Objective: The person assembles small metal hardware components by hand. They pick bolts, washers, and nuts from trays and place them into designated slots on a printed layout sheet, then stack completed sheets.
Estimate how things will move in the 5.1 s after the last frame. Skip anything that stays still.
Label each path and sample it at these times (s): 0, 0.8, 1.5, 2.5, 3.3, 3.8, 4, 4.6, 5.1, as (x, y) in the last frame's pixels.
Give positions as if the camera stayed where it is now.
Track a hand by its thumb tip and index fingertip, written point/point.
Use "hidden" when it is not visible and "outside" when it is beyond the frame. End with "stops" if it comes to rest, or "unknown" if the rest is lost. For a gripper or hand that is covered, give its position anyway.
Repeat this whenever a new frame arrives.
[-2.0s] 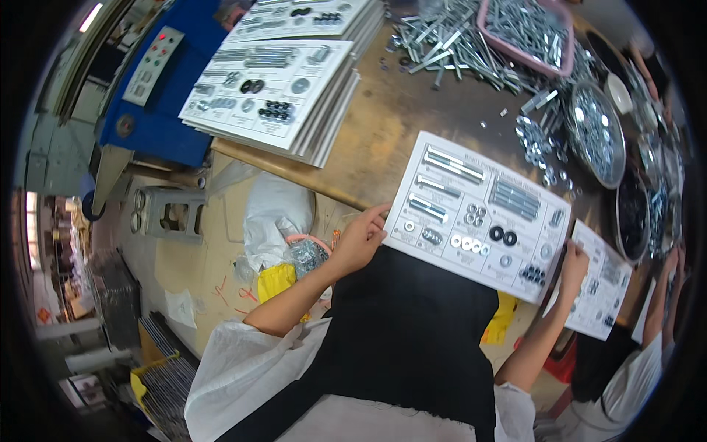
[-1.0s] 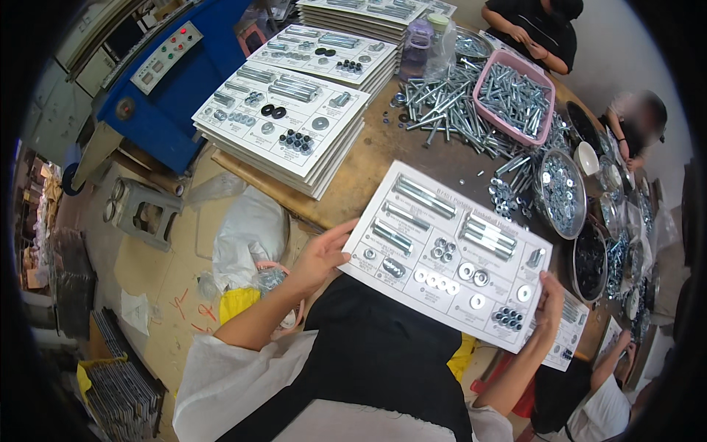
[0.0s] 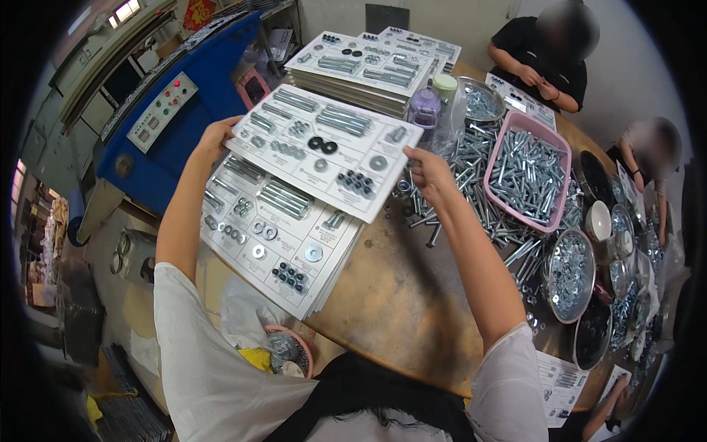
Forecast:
printed hardware layout sheet: (320, 146) (315, 140) (314, 124) stops
printed hardware layout sheet: (556, 389) (556, 389) (556, 389) (537, 388) (468, 350) (441, 338) stops
handful of silver washers: hidden hidden hidden hidden hidden hidden hidden (512, 404) (465, 387)
left hand: (232, 136)/(248, 118) (238, 127)/(250, 118) (300, 164)/(309, 159) (503, 379)/(508, 372) (401, 313)/(407, 306) (371, 334)/(376, 328) (378, 352)/(383, 345) (378, 355)/(388, 345) (450, 399)/(457, 391)
right hand: (405, 147)/(410, 153) (382, 133)/(382, 137) (561, 334)/(553, 324) (564, 413)/(567, 401) (520, 392)/(523, 378) (506, 382)/(507, 367) (506, 383)/(509, 367) (528, 388)/(532, 368) (492, 371)/(491, 347)

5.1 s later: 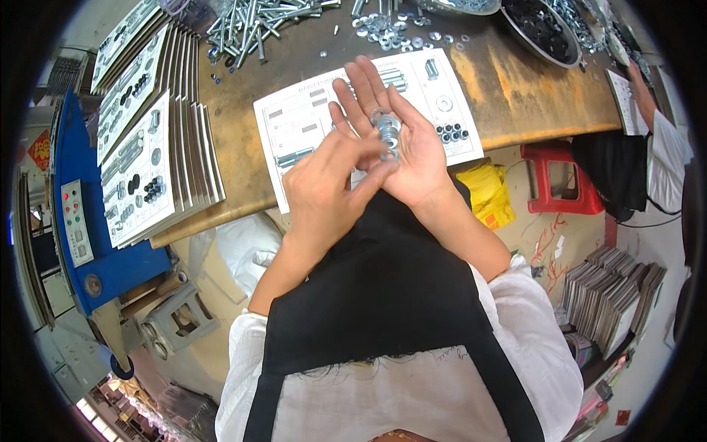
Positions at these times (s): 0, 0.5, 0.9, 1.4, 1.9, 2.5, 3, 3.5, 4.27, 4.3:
handful of silver washers: (387, 130) (384, 142) (383, 145) (377, 183) (378, 183) (413, 135) (408, 134) (387, 156) (405, 130) (405, 129)
small stack of silver washers: hidden hidden hidden hidden hidden (350, 148) (366, 151) (371, 151) (378, 152) (378, 152)
left hand: (387, 161)/(376, 141) (383, 157)/(374, 122) (376, 162)/(380, 134) (369, 202)/(374, 167) (367, 190)/(364, 176) (352, 164)/(352, 142) (371, 160)/(368, 142) (380, 168)/(377, 146) (356, 166)/(355, 149) (357, 166)/(357, 150)
right hand: (397, 84)/(360, 59) (392, 92)/(352, 72) (392, 96)/(347, 80) (376, 206)/(364, 183) (371, 210)/(358, 177) (402, 147)/(381, 133) (401, 148)/(383, 133) (377, 171)/(370, 152) (391, 140)/(376, 130) (392, 138)/(377, 128)

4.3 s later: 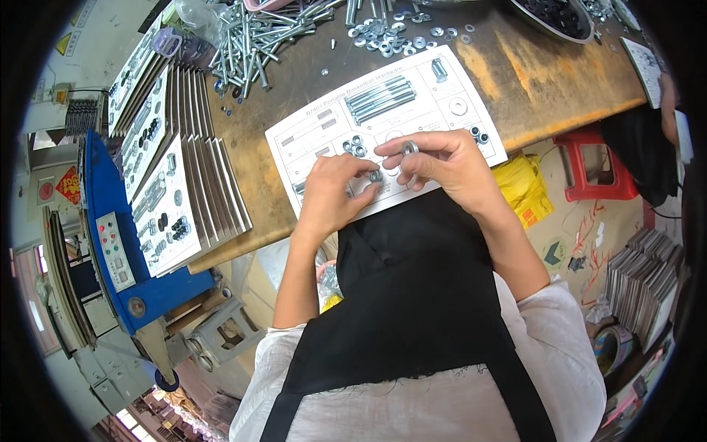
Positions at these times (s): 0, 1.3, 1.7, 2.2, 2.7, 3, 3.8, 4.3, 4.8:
handful of silver washers: hidden hidden hidden hidden outside outside (382, 140) (370, 153) (365, 157)
left hand: (373, 187)/(370, 171) (336, 178)/(331, 159) (297, 190)/(290, 175) (317, 174)/(311, 159) (304, 188)/(300, 175) (310, 185)/(306, 171) (364, 143)/(354, 120) (363, 162)/(348, 140) (354, 170)/(347, 149)
right hand: (396, 162)/(380, 152) (389, 82)/(378, 83) (431, 0)/outside (433, 4)/outside outside outside (376, 110)/(344, 107) (364, 128)/(333, 119) (364, 140)/(336, 137)

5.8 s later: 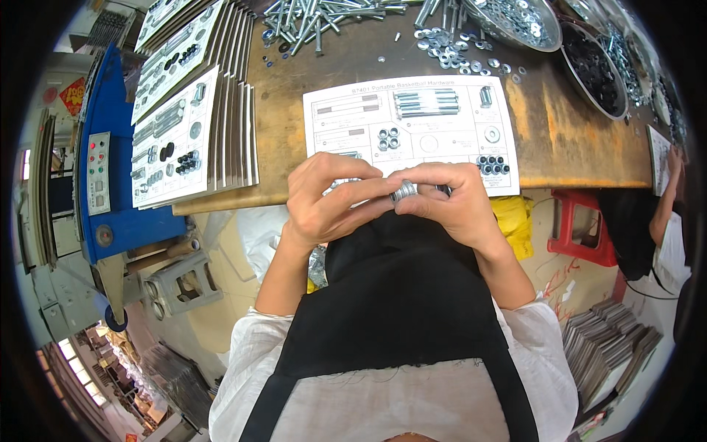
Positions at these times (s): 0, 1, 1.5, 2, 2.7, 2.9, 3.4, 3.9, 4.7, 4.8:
handful of silver washers: (404, 191) (450, 148) (441, 149) (414, 180) (430, 160) (436, 151) (477, 125) hidden hidden hidden
left hand: (390, 196)/(391, 178) (388, 183)/(391, 164) (393, 179)/(390, 161) (403, 184)/(404, 167) (379, 180)/(377, 161) (378, 181)/(377, 168) (380, 181)/(380, 161) (318, 170)/(317, 161) (289, 163)/(288, 161) (288, 163)/(286, 162)
right hand: (395, 205)/(391, 182) (440, 155)/(426, 148) (434, 156)/(422, 148) (404, 191)/(402, 169) (420, 165)/(405, 155) (425, 156)/(412, 151) (472, 96)/(458, 88) (567, 34)/(578, 33) (574, 51)/(571, 64) (584, 53)/(575, 63)

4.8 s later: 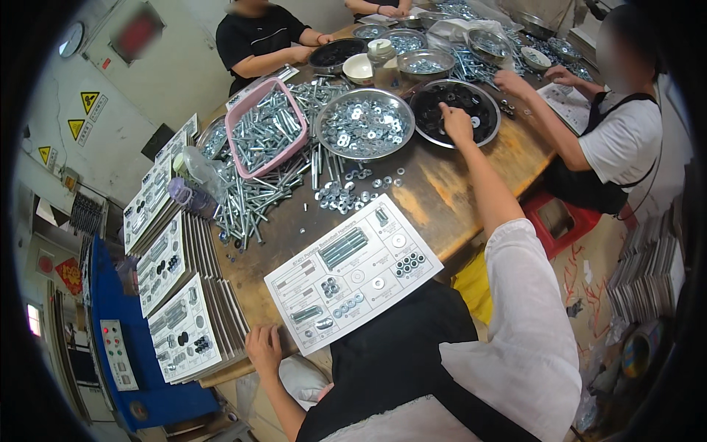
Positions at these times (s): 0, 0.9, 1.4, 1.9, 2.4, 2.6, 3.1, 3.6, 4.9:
handful of black washers: hidden (467, 129) (437, 234) (397, 242) (370, 274) (340, 323) (353, 312) (352, 310) (353, 305)
left hand: (274, 327)/(273, 327) (284, 326)/(281, 322) (308, 320)/(301, 311) (334, 303)/(328, 296) (360, 296)/(354, 283) (338, 331)/(338, 317) (351, 321)/(340, 301) (350, 321)/(340, 300) (349, 315)/(341, 295)
right hand: (444, 103)/(446, 116) (466, 105)/(468, 112) (430, 207)/(429, 204) (394, 219)/(391, 219) (372, 251)/(360, 254) (356, 309)/(347, 312) (355, 326)/(349, 304) (354, 322)/(350, 307) (355, 318)/(350, 300)

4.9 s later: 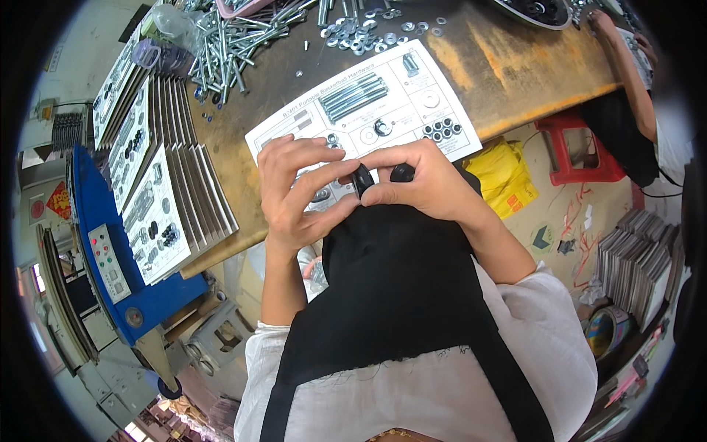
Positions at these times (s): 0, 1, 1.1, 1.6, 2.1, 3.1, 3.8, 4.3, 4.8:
handful of black washers: (363, 180) (400, 180) (438, 110) hidden hidden hidden hidden hidden hidden
long silver bolts: hidden hidden hidden hidden hidden (342, 117) (287, 103) (282, 126) (286, 129)
left hand: (356, 194)/(349, 163) (360, 150)/(356, 126) (348, 150)/(344, 127) (339, 162)/(339, 146) (287, 28)/(284, 18) (302, 123)/(311, 102) (291, 140)/(292, 127) (274, 145)/(275, 127) (281, 150)/(279, 137)
right hand: (365, 200)/(359, 172) (376, 202)/(368, 184) (411, 119)/(405, 102) (490, 14)/outside (502, 86)/(498, 77) (375, 126)/(362, 90) (277, 119)/(267, 110) (330, 15)/(349, 3) (324, 24)/(330, 21)

